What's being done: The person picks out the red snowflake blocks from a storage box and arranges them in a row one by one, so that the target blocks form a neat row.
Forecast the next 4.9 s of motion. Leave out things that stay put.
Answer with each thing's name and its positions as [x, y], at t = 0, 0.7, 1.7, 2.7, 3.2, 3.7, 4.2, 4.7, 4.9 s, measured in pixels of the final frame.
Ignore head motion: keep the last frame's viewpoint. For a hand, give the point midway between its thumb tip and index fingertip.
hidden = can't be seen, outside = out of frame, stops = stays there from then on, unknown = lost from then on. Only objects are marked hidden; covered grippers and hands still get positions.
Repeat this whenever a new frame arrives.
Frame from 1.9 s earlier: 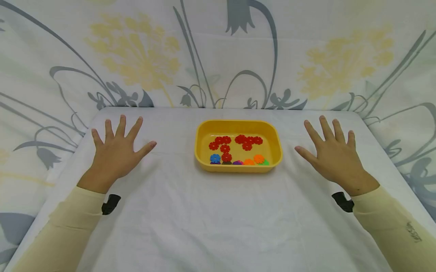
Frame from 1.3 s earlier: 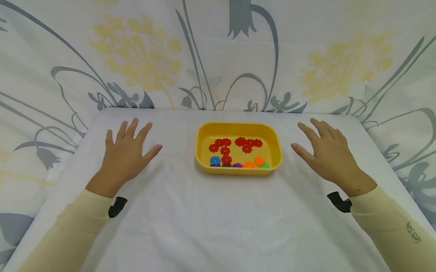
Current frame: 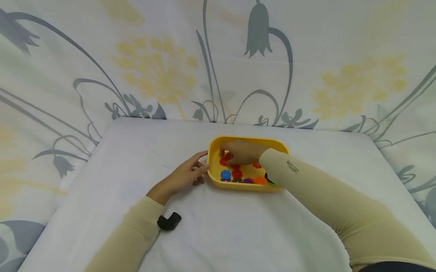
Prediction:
red snowflake block: [223, 162] [224, 163] [232, 139] [206, 210] [209, 215] stops
right hand: [225, 162] [226, 164] [235, 142] [211, 208] [212, 213] [213, 211] [216, 207] [236, 171] [238, 169]

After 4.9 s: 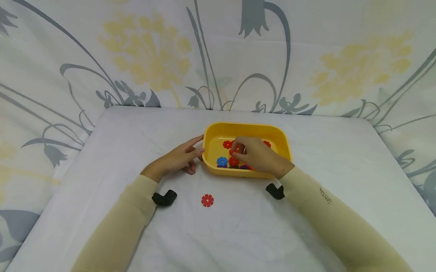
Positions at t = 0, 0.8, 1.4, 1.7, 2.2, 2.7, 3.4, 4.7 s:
red snowflake block: [234, 162] [234, 162] [231, 142] [204, 166] [190, 201] [194, 203] stops
right hand: [234, 156] [233, 162] [230, 145] [206, 165] [192, 199] [195, 200] [194, 197] [234, 142]

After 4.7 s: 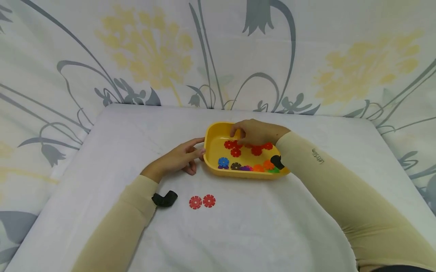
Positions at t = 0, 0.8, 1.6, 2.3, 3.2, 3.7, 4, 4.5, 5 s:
red snowflake block: [238, 144] [240, 145] [242, 146] [243, 147] [240, 139] [228, 160] [221, 181] [219, 199] [222, 203]
right hand: [236, 142] [241, 148] [245, 151] [244, 150] [244, 141] [232, 164] [224, 185] [222, 198] [221, 201]

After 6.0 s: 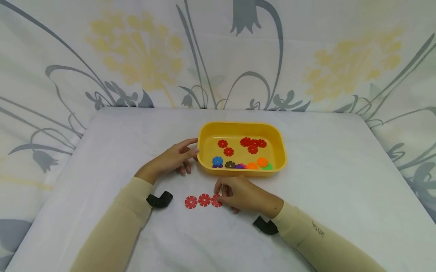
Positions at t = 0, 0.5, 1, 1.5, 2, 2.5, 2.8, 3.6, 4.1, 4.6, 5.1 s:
red snowflake block: [223, 144] [223, 144] [223, 144] [223, 144] [223, 144] [223, 143] [223, 144] [226, 148] [224, 129] [234, 138] [226, 177]
right hand: [217, 199] [217, 200] [233, 158] [226, 134] [224, 143] [223, 144] [223, 145] [225, 147] [225, 130] [238, 140] [230, 178]

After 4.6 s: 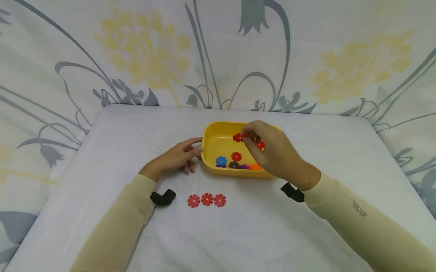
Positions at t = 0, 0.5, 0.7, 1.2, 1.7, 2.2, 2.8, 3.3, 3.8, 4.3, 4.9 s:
red snowflake block: [238, 138] [230, 177] [230, 187] [233, 200] stops
right hand: [243, 140] [234, 178] [234, 187] [232, 199] [231, 200] [230, 200] [229, 201] [229, 191] [240, 152] [234, 145] [237, 155]

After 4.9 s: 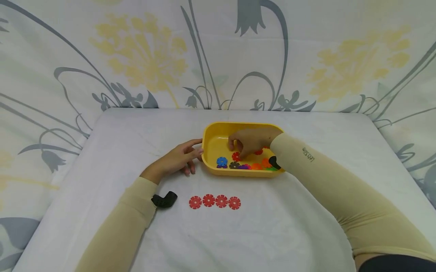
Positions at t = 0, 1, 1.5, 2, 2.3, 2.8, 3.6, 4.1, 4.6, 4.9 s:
red snowflake block: [236, 156] [237, 152] [241, 134] [255, 135] [262, 147] [253, 181] [247, 204] stops
right hand: [237, 156] [238, 152] [242, 134] [257, 136] [264, 150] [256, 180] [248, 201] stops

